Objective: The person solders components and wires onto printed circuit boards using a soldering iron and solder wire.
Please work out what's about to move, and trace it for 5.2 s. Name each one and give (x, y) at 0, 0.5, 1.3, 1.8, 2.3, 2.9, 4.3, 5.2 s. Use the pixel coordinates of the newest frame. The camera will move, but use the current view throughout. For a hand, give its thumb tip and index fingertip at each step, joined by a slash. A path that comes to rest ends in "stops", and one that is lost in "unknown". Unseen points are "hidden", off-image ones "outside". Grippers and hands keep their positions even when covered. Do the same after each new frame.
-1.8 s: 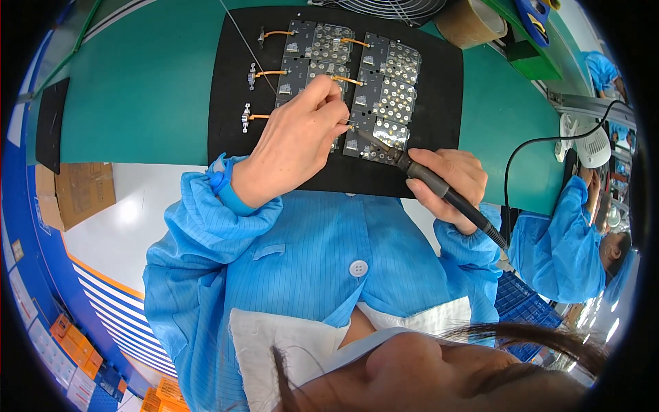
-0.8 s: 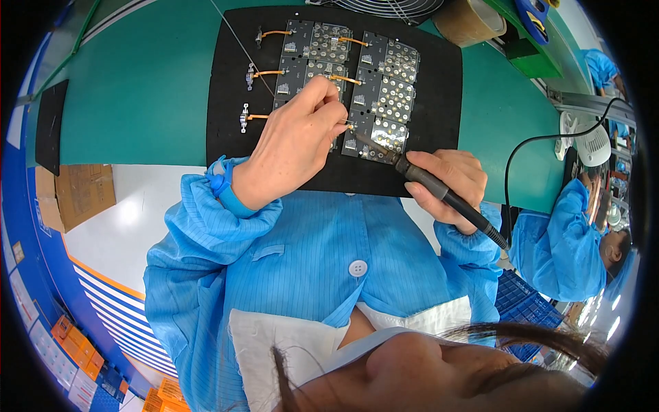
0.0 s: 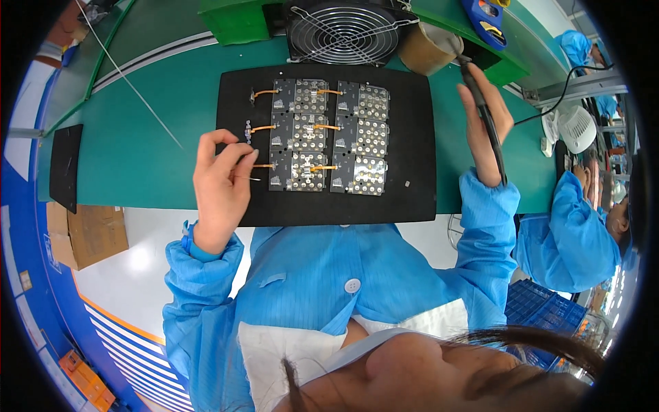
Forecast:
soldering iron: (478, 98) (452, 141) (375, 161) (410, 158) (395, 151) (407, 153) (407, 155) (402, 151)
solder wire: (160, 121) (148, 202) (140, 213) (62, 199) (92, 66) (180, 18) hidden (246, 102)
black tray of circuit boards: (327, 142) (326, 139) (234, 141) (98, 107) (146, 16) outside outside hidden
left hand: (249, 154)/(248, 153) (214, 186)/(207, 196) (171, 207)/(178, 181) (72, 170)/(72, 160) (143, 40)/(140, 39) (201, 9)/(216, 12) (177, 58)/(190, 74) (325, 151)/(335, 141)
right hand: (464, 86)/(475, 66) (443, 140)/(440, 124) (360, 170)/(360, 149) (396, 163)/(397, 146) (390, 158)/(393, 139) (394, 160)/(398, 140) (388, 154)/(394, 135) (383, 156)/(390, 136)

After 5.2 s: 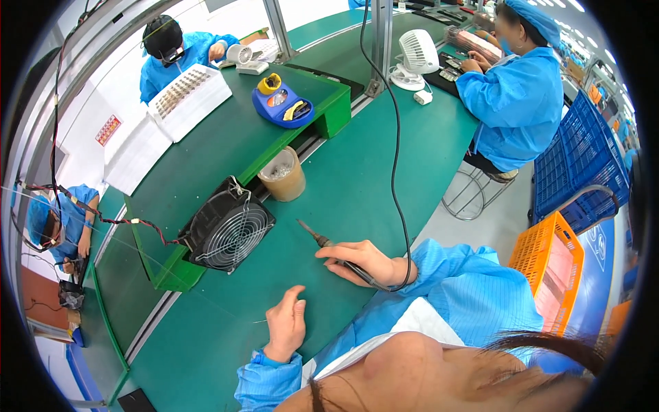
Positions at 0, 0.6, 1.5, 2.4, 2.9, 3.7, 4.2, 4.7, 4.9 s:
soldering iron: (338, 254) (337, 254) (337, 253) (341, 251) (344, 244) (355, 237) (362, 229) (355, 233) (350, 237)
solder wire: (232, 316) (244, 317) (247, 317) (266, 318) (222, 335) (118, 364) hidden hidden hidden
black tray of circuit boards: hidden hidden hidden (120, 278) (120, 278) (120, 278) (127, 269) (123, 303) (139, 338)
left hand: (301, 300)/(301, 288) (327, 290)/(325, 284) (327, 291)/(325, 284) (327, 290)/(324, 283) (293, 310)/(284, 302) (139, 322)/(138, 329) (132, 307)/(125, 325) (124, 343)/(127, 353) (150, 388)/(153, 393)

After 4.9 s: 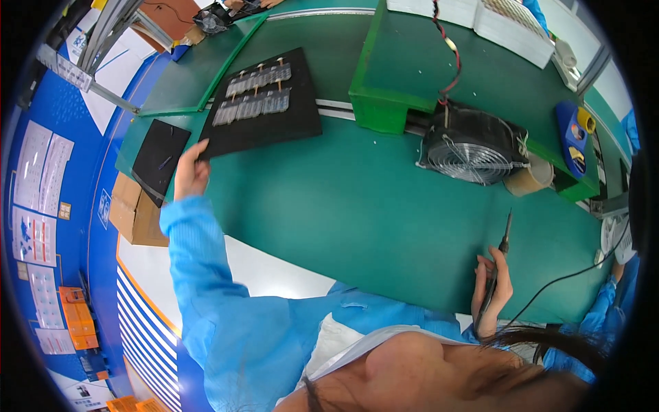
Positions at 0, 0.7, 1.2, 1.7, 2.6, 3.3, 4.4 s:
soldering iron: (498, 263) (471, 274) (486, 281) (525, 290) (483, 284) (458, 285) (486, 287)
solder wire: hidden hidden (243, 233) (308, 225) (421, 208) (379, 209) (378, 199)
black tray of circuit boards: (259, 103) (365, 222) (378, 233) (427, 245) (437, 240) stops
left hand: (202, 143)/(198, 149) (398, 309)/(398, 323) (373, 316)/(380, 325) (318, 229)/(328, 227) (433, 293)/(448, 289) (419, 299)/(430, 294) (414, 259)/(416, 254)
right hand: (485, 266)/(493, 248) (439, 282)/(468, 252) (458, 288)/(482, 264) (506, 288)/(524, 273) (444, 311)/(473, 273) (440, 302)/(453, 278) (467, 299)/(479, 276)

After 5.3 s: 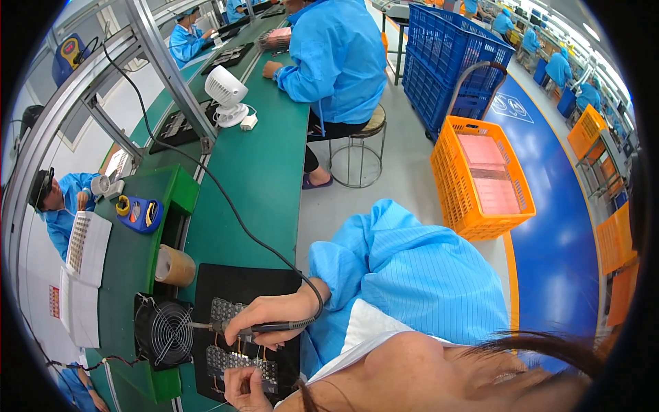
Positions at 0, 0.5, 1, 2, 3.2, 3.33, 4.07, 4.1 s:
soldering iron: (244, 329) (243, 327) (237, 317) (256, 234) (252, 240) stops
solder wire: (216, 406) (218, 406) outside outside (220, 382) (219, 380) stops
left hand: (255, 372)/(252, 369) (250, 372)/(249, 370) (247, 381)/(241, 377) (224, 398)/(223, 398) (233, 395)/(233, 396) (232, 393)/(232, 394) (232, 387)/(232, 388) (232, 387)/(232, 388)
right hand: (259, 338)/(233, 344) (257, 338)/(230, 342) (256, 331)/(230, 332) (261, 246)/(241, 241) (257, 251)/(237, 243) stops

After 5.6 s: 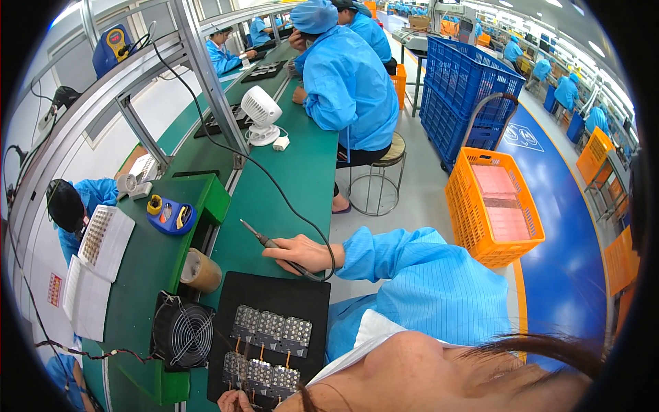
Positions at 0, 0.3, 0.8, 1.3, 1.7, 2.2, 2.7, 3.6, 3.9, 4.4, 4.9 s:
soldering iron: (278, 251) (277, 251) (278, 251) (279, 251) (278, 252) (278, 252) (280, 248) (269, 289) (240, 333) (240, 342) (241, 344)
solder wire: (231, 383) (230, 383) (230, 381) (229, 381) (229, 382) (229, 382) (229, 384) outside outside outside outside
left hand: (246, 396)/(243, 393) (247, 396)/(244, 393) (243, 394)/(238, 390) (244, 395)/(240, 392) (243, 394)/(242, 393) (247, 396)/(245, 394) (244, 397)/(243, 395) (229, 408)/(225, 407) (236, 409)/(231, 408) (237, 406)/(233, 405) (236, 398)/(231, 398)

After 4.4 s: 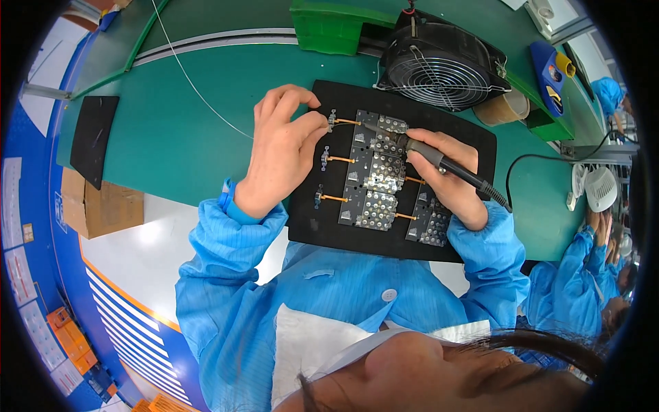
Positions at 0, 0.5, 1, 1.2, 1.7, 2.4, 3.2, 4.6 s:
soldering iron: (435, 157) (433, 158) (434, 159) (432, 156) (431, 156) (432, 157) hidden (541, 167)
solder wire: (221, 117) (232, 111) (241, 112) (248, 120) (253, 116) (256, 116) (256, 116) (322, 128)
left hand: (316, 130)/(319, 126) (329, 128)/(331, 123) (340, 118)/(339, 114) (344, 124)/(344, 113) (347, 123)/(346, 116) (349, 123)/(347, 115) (349, 122)/(348, 115) (300, 135)/(295, 134)

